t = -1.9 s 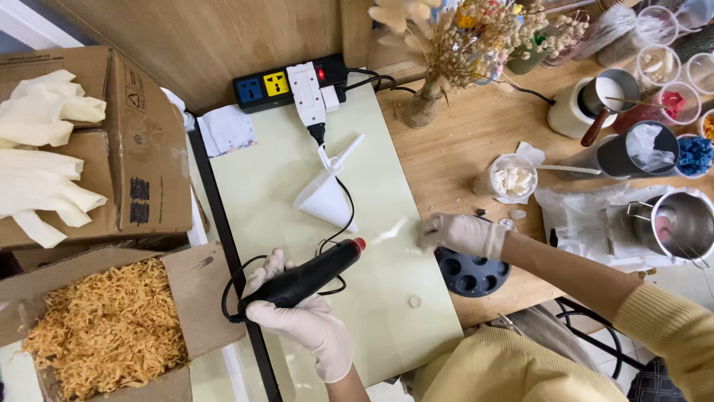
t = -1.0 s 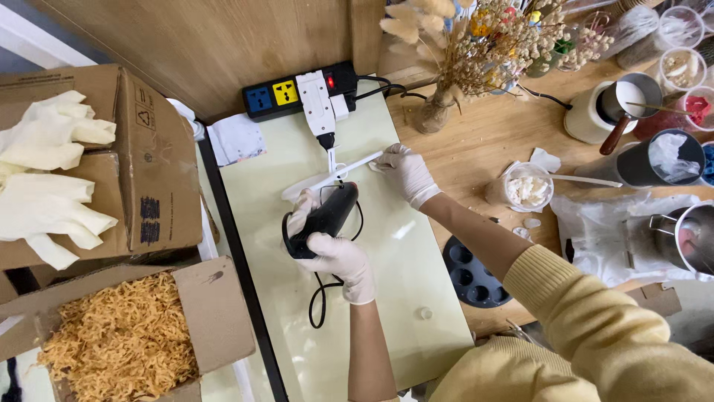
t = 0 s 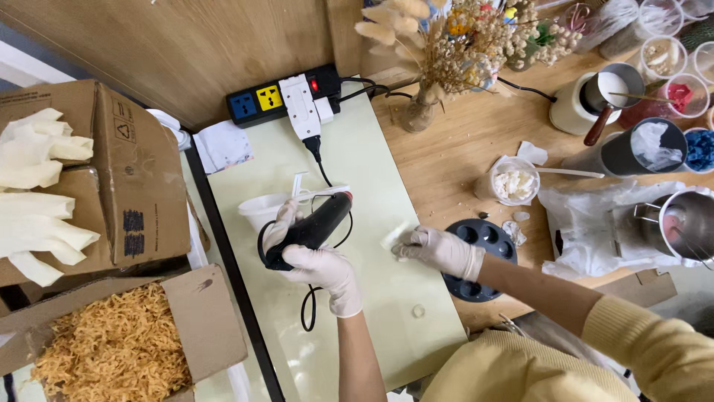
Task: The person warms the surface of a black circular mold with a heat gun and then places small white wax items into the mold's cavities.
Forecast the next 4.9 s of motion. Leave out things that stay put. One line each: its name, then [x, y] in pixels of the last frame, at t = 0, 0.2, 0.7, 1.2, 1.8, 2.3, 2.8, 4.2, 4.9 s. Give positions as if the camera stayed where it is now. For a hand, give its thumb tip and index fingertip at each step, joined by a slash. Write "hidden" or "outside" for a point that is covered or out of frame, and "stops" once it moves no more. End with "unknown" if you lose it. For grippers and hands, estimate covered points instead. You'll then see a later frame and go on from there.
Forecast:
black heat gun with red nozzle: [310, 231] [340, 257] [363, 347] outside outside [479, 364] [478, 360] [492, 293] [500, 293]
small round translucent disc: [417, 312] [417, 312] [417, 312] [417, 312] [507, 253] hidden hidden [531, 173] [531, 173]
small white tissue wad: hidden hidden hidden hidden hidden hidden hidden [533, 246] [536, 267]
left hand: [286, 248]/[285, 224] [311, 281]/[309, 249] [326, 380]/[326, 348] outside outside [456, 380]/[446, 358] [458, 377]/[447, 355] [478, 289]/[468, 274] [483, 289]/[477, 276]
right hand: [403, 250]/[396, 244] [400, 197]/[396, 194] [435, 281]/[429, 275] [445, 312]/[444, 297] [490, 263]/[492, 249] [545, 183]/[546, 177] [531, 184]/[538, 176] [540, 260]/[535, 247] [534, 269]/[539, 258]

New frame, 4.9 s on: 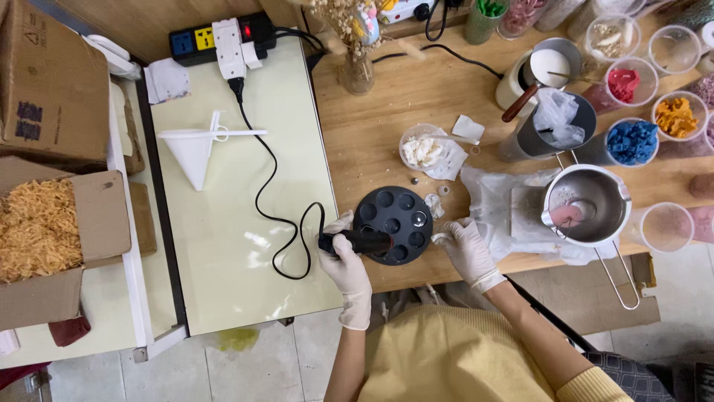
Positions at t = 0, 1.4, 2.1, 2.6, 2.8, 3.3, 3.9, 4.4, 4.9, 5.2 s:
black heat gun with red nozzle: [359, 242] [375, 233] [370, 214] [353, 221] [342, 227] [330, 231] [321, 236] [318, 240] [324, 238] [323, 237]
small white tissue wad: [440, 238] [441, 230] [436, 225] [402, 214] [396, 235] [402, 217] [377, 225] [369, 234] [397, 237] [396, 238]
left hand: [340, 234]/[342, 224] [355, 224]/[359, 216] [352, 202]/[353, 195] [334, 212]/[336, 202] [322, 218]/[323, 208] [312, 224]/[312, 214] [299, 230]/[300, 221] [295, 234]/[296, 225] [306, 232]/[305, 222] [304, 231]/[306, 222]
right hand: [437, 240]/[444, 230] [439, 234]/[442, 223] [435, 229]/[438, 218] [399, 219]/[403, 210] [397, 232]/[399, 225] [398, 222]/[400, 213] [375, 226]/[375, 216] [371, 239]/[371, 231] [394, 243]/[392, 236] [393, 239]/[393, 230]

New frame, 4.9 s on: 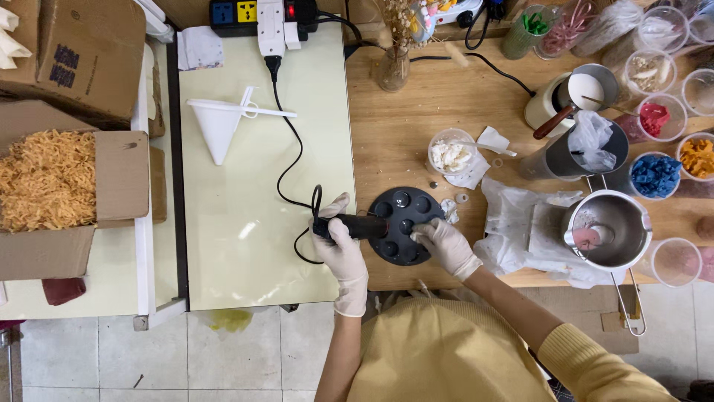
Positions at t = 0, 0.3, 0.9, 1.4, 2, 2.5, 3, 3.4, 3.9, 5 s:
black heat gun with red nozzle: [354, 227] [354, 226] [346, 230] [371, 224] [398, 217] [404, 218] stops
small white tissue wad: [416, 236] [415, 237] [414, 223] [429, 215] [441, 223] stops
left hand: [337, 219]/[337, 208] [336, 218]/[337, 208] [324, 222]/[326, 213] [357, 216]/[358, 206] [395, 207]/[393, 199] [408, 210]/[403, 201] stops
right hand: [412, 242]/[411, 234] [412, 237]/[413, 229] [412, 227]/[412, 218] [427, 217]/[431, 208] [440, 225]/[443, 217] stops

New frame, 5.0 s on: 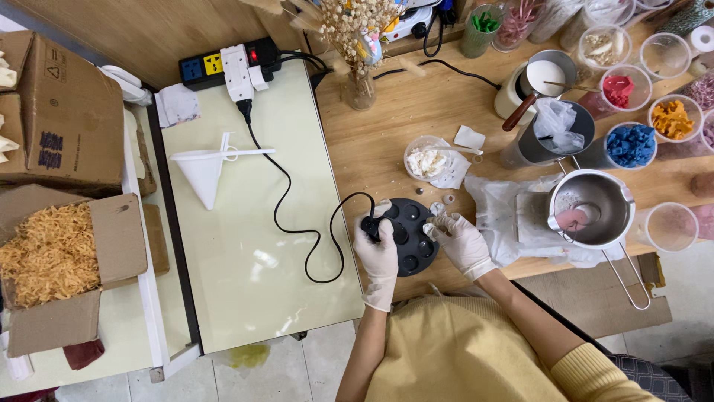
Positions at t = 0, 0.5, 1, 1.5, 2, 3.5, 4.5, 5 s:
black heat gun with red nozzle: [383, 229] [383, 229] [382, 229] [380, 229] [368, 229] [337, 241] stops
small white tissue wad: [428, 229] [428, 230] [428, 230] [427, 230] [427, 232] [398, 244] stops
left hand: [386, 218]/[382, 211] [384, 218]/[382, 209] [387, 220]/[382, 210] [384, 218]/[379, 210] [365, 218]/[362, 211] [328, 232]/[324, 222] [323, 233]/[318, 225] [326, 236]/[321, 228]
right hand: [427, 231]/[432, 224] [427, 231]/[433, 225] [427, 231]/[433, 225] [427, 231]/[433, 224] [428, 232]/[427, 222] [400, 244]/[400, 237] [399, 232]/[401, 230] [403, 242]/[403, 243]

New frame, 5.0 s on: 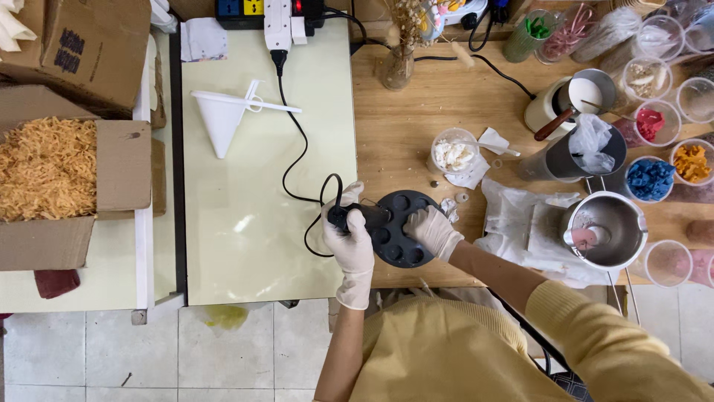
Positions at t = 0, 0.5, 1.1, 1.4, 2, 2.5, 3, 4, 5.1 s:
black heat gun with red nozzle: [359, 217] [356, 222] [355, 216] [371, 211] [402, 206] stops
small white tissue wad: [407, 231] [405, 228] [411, 219] [416, 219] [456, 210] [457, 222] [455, 225] [463, 221] [461, 221]
left hand: [356, 208]/[350, 199] [354, 216]/[346, 204] [349, 208]/[345, 199] [363, 200]/[361, 192] [401, 193]/[402, 186] [403, 194]/[403, 187] [398, 196]/[399, 190] [402, 193]/[403, 187] [400, 191]/[402, 185]
right hand: [413, 232]/[413, 232] [411, 225]/[409, 224] [419, 227]/[412, 221] [421, 219]/[420, 216] [469, 218]/[462, 211] [461, 222]/[457, 216] [466, 223]/[457, 217] [471, 223]/[467, 219] [467, 221]/[464, 219]

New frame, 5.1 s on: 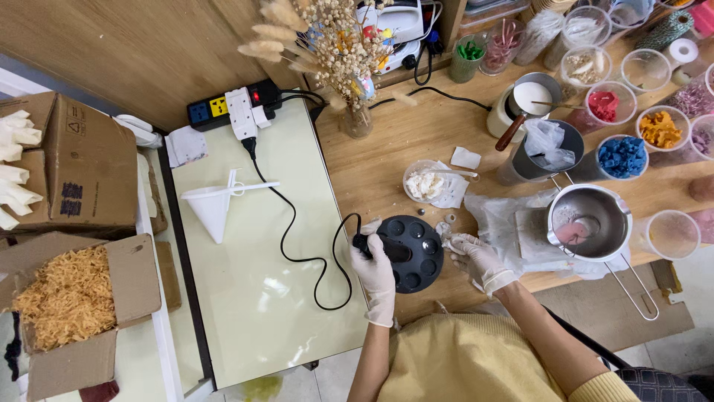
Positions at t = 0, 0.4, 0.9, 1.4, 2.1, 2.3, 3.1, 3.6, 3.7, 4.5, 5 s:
black heat gun with red nozzle: [382, 247] [381, 247] [383, 246] [384, 246] [384, 247] [385, 246] [384, 247] [383, 251] [381, 252] [336, 258] [336, 265]
small white tissue wad: [448, 242] [448, 245] [448, 244] [449, 244] [449, 244] [449, 243] [446, 242] [443, 242] [439, 246] [394, 253] [396, 256]
left hand: [373, 234]/[374, 228] [371, 235]/[373, 229] [377, 235]/[376, 228] [380, 233]/[378, 227] [379, 233]/[379, 228] [379, 234]/[379, 227] [382, 235]/[382, 228] [386, 236]/[383, 230] [385, 238]/[381, 232] [333, 251]/[327, 241] [332, 255]/[328, 246]
right hand: [454, 241]/[452, 240] [454, 242]/[451, 240] [455, 242]/[450, 241] [456, 243]/[453, 242] [456, 243]/[451, 242] [456, 243]/[451, 241] [451, 246]/[447, 240] [448, 247]/[444, 240] [441, 248]/[438, 242] [401, 264]/[394, 256] [397, 256]/[398, 249]

